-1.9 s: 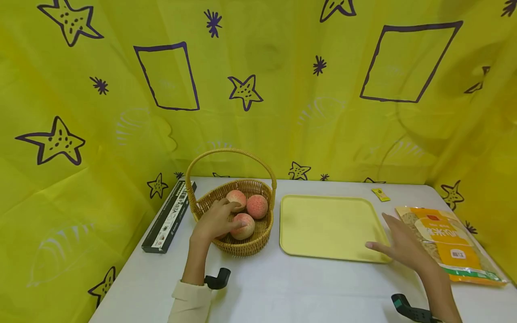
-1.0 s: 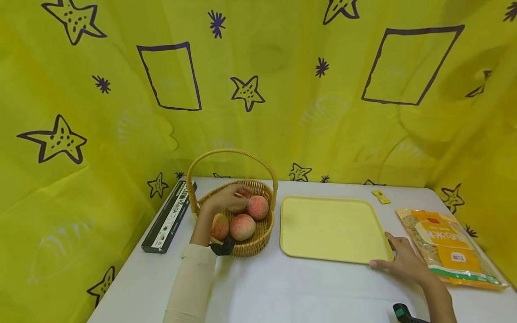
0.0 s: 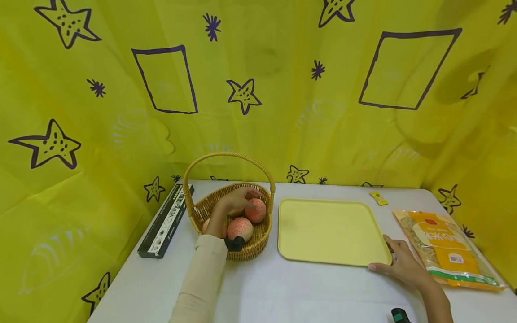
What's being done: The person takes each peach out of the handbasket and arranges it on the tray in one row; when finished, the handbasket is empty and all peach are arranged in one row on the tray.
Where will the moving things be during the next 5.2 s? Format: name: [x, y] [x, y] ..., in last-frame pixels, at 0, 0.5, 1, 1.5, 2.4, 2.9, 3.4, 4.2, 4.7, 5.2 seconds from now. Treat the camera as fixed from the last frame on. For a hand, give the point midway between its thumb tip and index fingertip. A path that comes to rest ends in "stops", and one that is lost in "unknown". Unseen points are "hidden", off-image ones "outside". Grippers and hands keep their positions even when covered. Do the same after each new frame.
pink and cream peach: [255, 211] [256, 210] [256, 211] [256, 212] [256, 209] [256, 207] [254, 205] [251, 199] [252, 200] [256, 203]
left hand: [263, 203] [262, 207] [262, 210] [262, 213] [262, 205] [262, 203] [259, 201] [255, 193] [257, 195] [262, 199]

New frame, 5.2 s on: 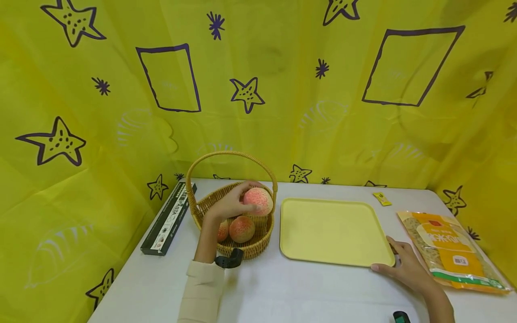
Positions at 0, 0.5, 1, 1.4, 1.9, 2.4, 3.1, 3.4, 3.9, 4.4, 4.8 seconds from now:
pink and cream peach: [258, 202] [260, 205] [268, 207] [280, 209] [297, 213] [311, 220] [320, 223] [323, 224] [329, 222] [338, 224] [348, 223]
left hand: [265, 197] [271, 202] [280, 203] [290, 209] [305, 214] [320, 221] [328, 223] [333, 224] [336, 221] [347, 224] [358, 223]

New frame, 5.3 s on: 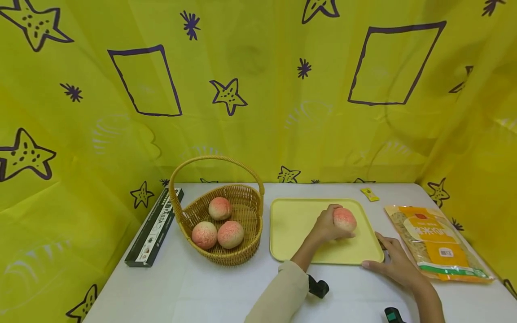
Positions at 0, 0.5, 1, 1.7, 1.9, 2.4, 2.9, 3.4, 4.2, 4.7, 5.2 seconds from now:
pink and cream peach: [344, 222] [355, 222] [356, 223] [360, 223] stops
left hand: [352, 221] [363, 223] [362, 221] [366, 220] [367, 220] [369, 221] [366, 222] [363, 223] [357, 228] [353, 233] [349, 235]

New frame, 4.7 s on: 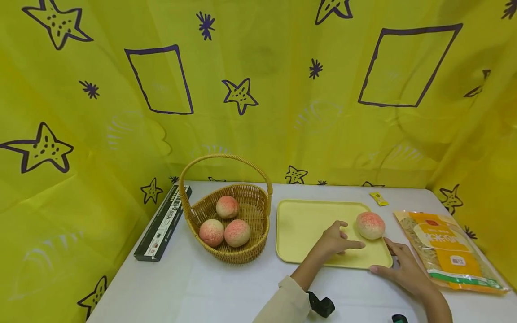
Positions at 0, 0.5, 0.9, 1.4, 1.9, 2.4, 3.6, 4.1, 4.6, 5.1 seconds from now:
left hand: [361, 236] [357, 238] [345, 232] [302, 216] [265, 200] [244, 193] [229, 200] unknown

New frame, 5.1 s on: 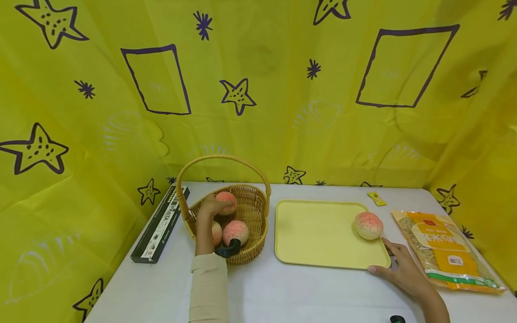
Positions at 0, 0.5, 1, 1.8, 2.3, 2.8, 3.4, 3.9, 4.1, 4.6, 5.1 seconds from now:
pink and cream peach: [226, 203] [228, 201] [230, 201] [230, 196] [233, 196] [241, 202] [246, 211] [254, 215] [260, 217] [279, 222] [300, 227]
left hand: [228, 201] [230, 198] [233, 198] [238, 192] [241, 191] [248, 199] [256, 208] [264, 214] [272, 218] [291, 225] [311, 230]

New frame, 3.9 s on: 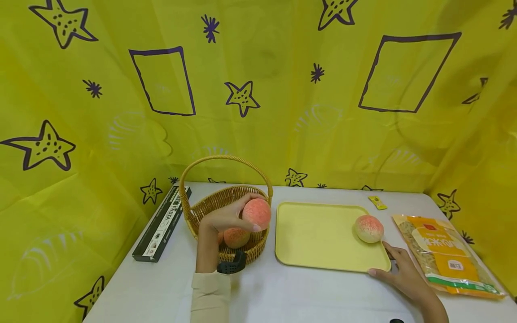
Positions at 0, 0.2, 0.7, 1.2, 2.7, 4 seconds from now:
pink and cream peach: [257, 214] [263, 217] [282, 222] [302, 228] [333, 230] [343, 229]
left hand: [267, 215] [274, 219] [293, 226] [312, 231] [340, 231] [349, 229]

